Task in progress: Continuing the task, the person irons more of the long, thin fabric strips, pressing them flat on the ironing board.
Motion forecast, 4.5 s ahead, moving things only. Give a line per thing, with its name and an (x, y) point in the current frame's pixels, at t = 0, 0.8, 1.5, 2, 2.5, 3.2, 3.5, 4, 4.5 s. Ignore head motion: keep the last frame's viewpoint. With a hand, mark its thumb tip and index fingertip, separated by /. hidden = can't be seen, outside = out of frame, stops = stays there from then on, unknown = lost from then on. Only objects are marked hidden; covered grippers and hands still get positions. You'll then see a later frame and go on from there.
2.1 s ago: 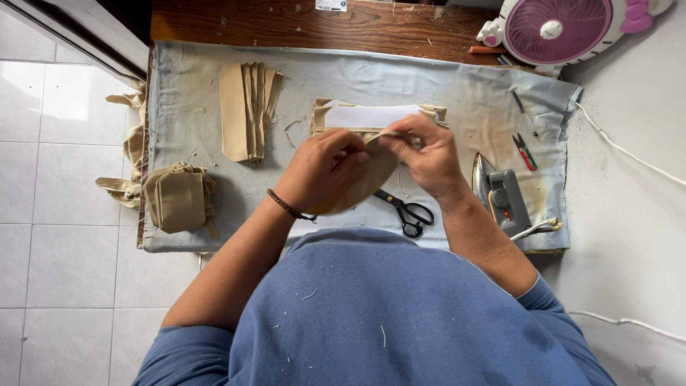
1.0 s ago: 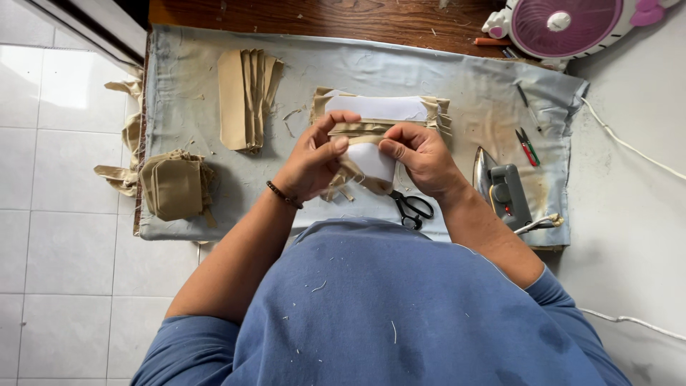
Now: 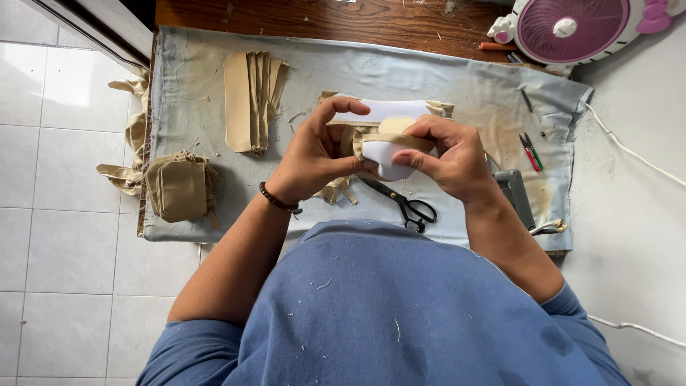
long beige fabric strip with white lining: (386, 150) (398, 125) (389, 142) (364, 131) (348, 114) (371, 113) (360, 129) (370, 134) (357, 132)
left hand: (378, 169)/(368, 111) (372, 136)/(365, 117) (354, 127)/(350, 128) (356, 116)/(354, 111) (302, 92)/(301, 93) (303, 114)/(295, 105) (291, 116)/(294, 115) (309, 123)/(304, 119) (283, 118)/(284, 117)
right hand: (392, 154)/(402, 146) (397, 155)/(395, 161) (400, 119)/(404, 121) (377, 156)/(389, 117) (393, 134)/(403, 134) (441, 125)/(438, 103) (429, 123)/(447, 93) (437, 121)/(438, 122) (425, 119)/(427, 125)

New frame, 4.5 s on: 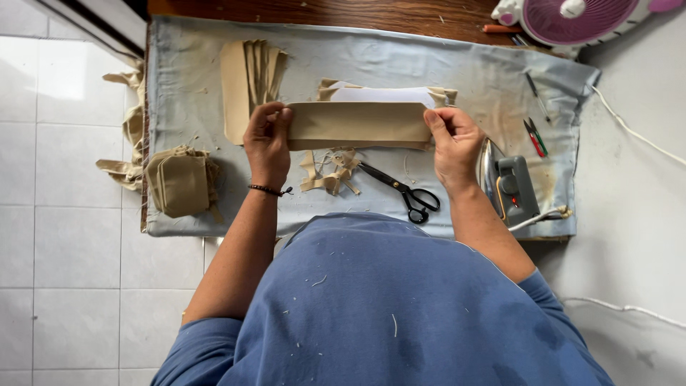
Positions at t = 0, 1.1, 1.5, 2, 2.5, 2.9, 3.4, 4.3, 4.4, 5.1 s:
long beige fabric strip with white lining: (358, 122) (246, 68) (249, 96) (248, 89) stops
long beige fabric strip with white lining: (386, 95) (386, 95) (386, 95) (386, 107) (384, 121) (367, 144) (352, 156) (336, 140) (337, 139) (330, 147)
left hand: (283, 110)/(283, 108) (221, 134)/(220, 134) (242, 137)/(239, 146) (263, 145)/(253, 140) (388, 151)/(389, 93) (377, 126)/(371, 120) (368, 144)/(361, 128) (363, 132)/(346, 119) (361, 134)/(346, 119) (351, 143)/(338, 129)
right hand: (428, 108)/(430, 114) (280, 28)/(271, 1) (356, 110)/(355, 103) (426, 112)/(441, 100) (405, 124)/(406, 107) (423, 204)/(424, 190) (418, 221)/(421, 207) (401, 218)/(414, 197) (401, 214)/(414, 197) (399, 213)/(419, 212)

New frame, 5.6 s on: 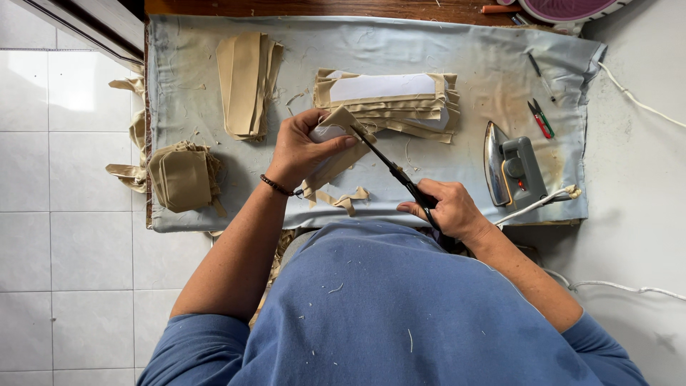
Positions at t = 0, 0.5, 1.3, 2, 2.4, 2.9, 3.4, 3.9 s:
long beige fabric strip with white lining: (334, 146) (345, 147) (325, 158) (332, 165) (357, 166) (382, 138) (337, 117) (339, 140)
large black scissors: (401, 176) (404, 175) (396, 172) (403, 175) (427, 101) (500, 125) (412, 161) (398, 160)
left hand: (355, 140)/(340, 127) (367, 147)/(354, 132) (348, 144)/(340, 149) (349, 154)/(340, 157) (370, 162)/(368, 147) (335, 141)/(328, 131) (343, 107)/(331, 95) (349, 116)/(338, 104)
right hand: (402, 203)/(423, 202) (404, 202)/(427, 202) (399, 206)/(415, 193) (409, 204)/(433, 202) (385, 154)/(401, 150) (448, 149)/(466, 153) (407, 194)/(423, 190) (396, 190)/(414, 189)

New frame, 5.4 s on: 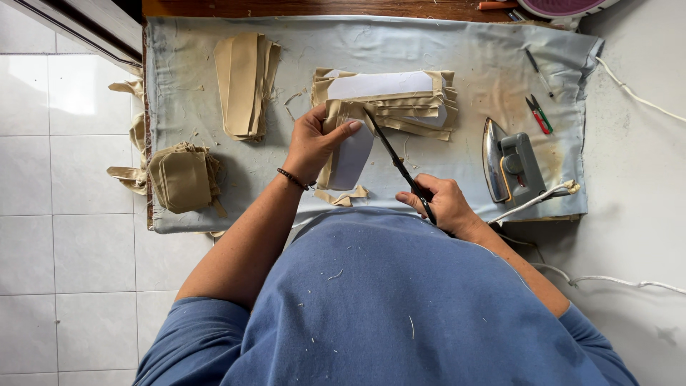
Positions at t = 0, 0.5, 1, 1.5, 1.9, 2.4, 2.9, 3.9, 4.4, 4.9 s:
long beige fabric strip with white lining: (348, 146) (344, 145) (344, 145) (342, 144) (346, 146) (342, 148) (343, 158) (339, 161) (340, 139) (352, 133)
large black scissors: (400, 165) (407, 162) (407, 162) (406, 165) (401, 163) (400, 166) (396, 168) (391, 168) (398, 163) (377, 147)
left hand: (358, 123)/(350, 116) (357, 134)/(348, 133) (358, 130)/(350, 133) (352, 127)/(344, 129) (350, 128)/(347, 128) (349, 131)/(346, 131) (356, 140)/(353, 141) (350, 138)/(349, 141) (320, 116)/(326, 120) (344, 120)/(344, 113)
right hand: (400, 193)/(416, 200) (414, 196)/(432, 190) (411, 195)/(432, 191) (411, 192)/(432, 195) (404, 191)/(425, 191) (405, 195)/(427, 196) (400, 198)/(423, 198) (394, 194)/(412, 197) (412, 192)/(417, 173) (370, 116)/(379, 106)

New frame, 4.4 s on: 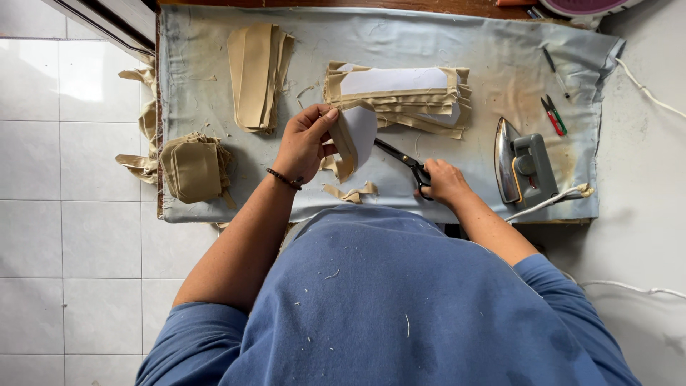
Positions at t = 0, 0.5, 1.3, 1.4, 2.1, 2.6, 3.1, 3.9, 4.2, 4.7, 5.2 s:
long beige fabric strip with white lining: (354, 136) (368, 131) (361, 140) (356, 141) (357, 139) (362, 145) (372, 149) (369, 142) (367, 139) (376, 131) (374, 142)
large black scissors: (408, 162) (414, 149) stops
left hand: (335, 112)/(340, 117) (360, 118)/(359, 110) (362, 115)/(367, 92) (353, 106)/(360, 96) (357, 111)/(376, 95) (362, 106)/(361, 94) (371, 90)/(380, 99) (376, 89)/(377, 108) (383, 94)/(380, 97) (384, 101)/(364, 90) (384, 113)/(373, 110)
right hand: (422, 191)/(427, 172) (387, 114)/(396, 104) (379, 114)/(379, 112) (378, 113)/(383, 109) (382, 107)/(382, 104) (381, 108)/(372, 99) (394, 98)/(396, 82) (409, 97)/(396, 103) (401, 104)/(397, 101) (404, 93)/(412, 94) (378, 114)/(380, 95)

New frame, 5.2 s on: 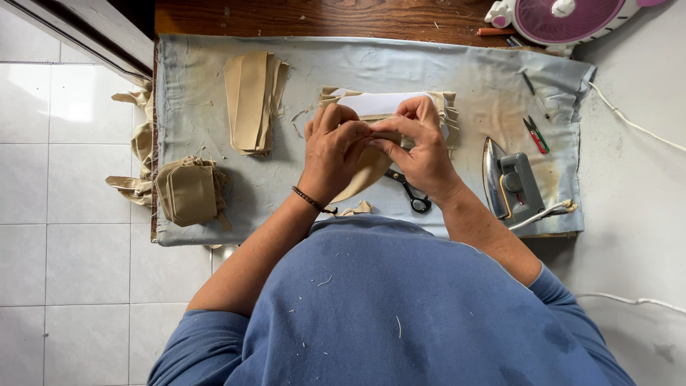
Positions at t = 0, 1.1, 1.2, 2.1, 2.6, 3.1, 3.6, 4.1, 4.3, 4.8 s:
long beige fabric strip with white lining: (367, 166) (400, 148) (392, 152) (376, 157) (384, 125) (390, 125) (380, 145) (379, 151) (381, 141) (383, 137)
left hand: (375, 139)/(365, 136) (337, 166)/(357, 158) (351, 167)/(356, 161) (366, 166)/(364, 109) (362, 141)/(356, 122) (375, 134)/(375, 124) (378, 136)/(375, 129) (371, 145)/(378, 143) (374, 154)/(372, 140) (377, 171)/(365, 146)
right hand: (369, 140)/(371, 122) (442, 106)/(444, 106) (427, 118)/(429, 118) (376, 141)/(381, 144) (376, 155)/(387, 148) (392, 127)/(402, 134) (380, 136)/(392, 138) (391, 128)/(395, 132) (407, 126)/(407, 126) (411, 112)/(411, 109)

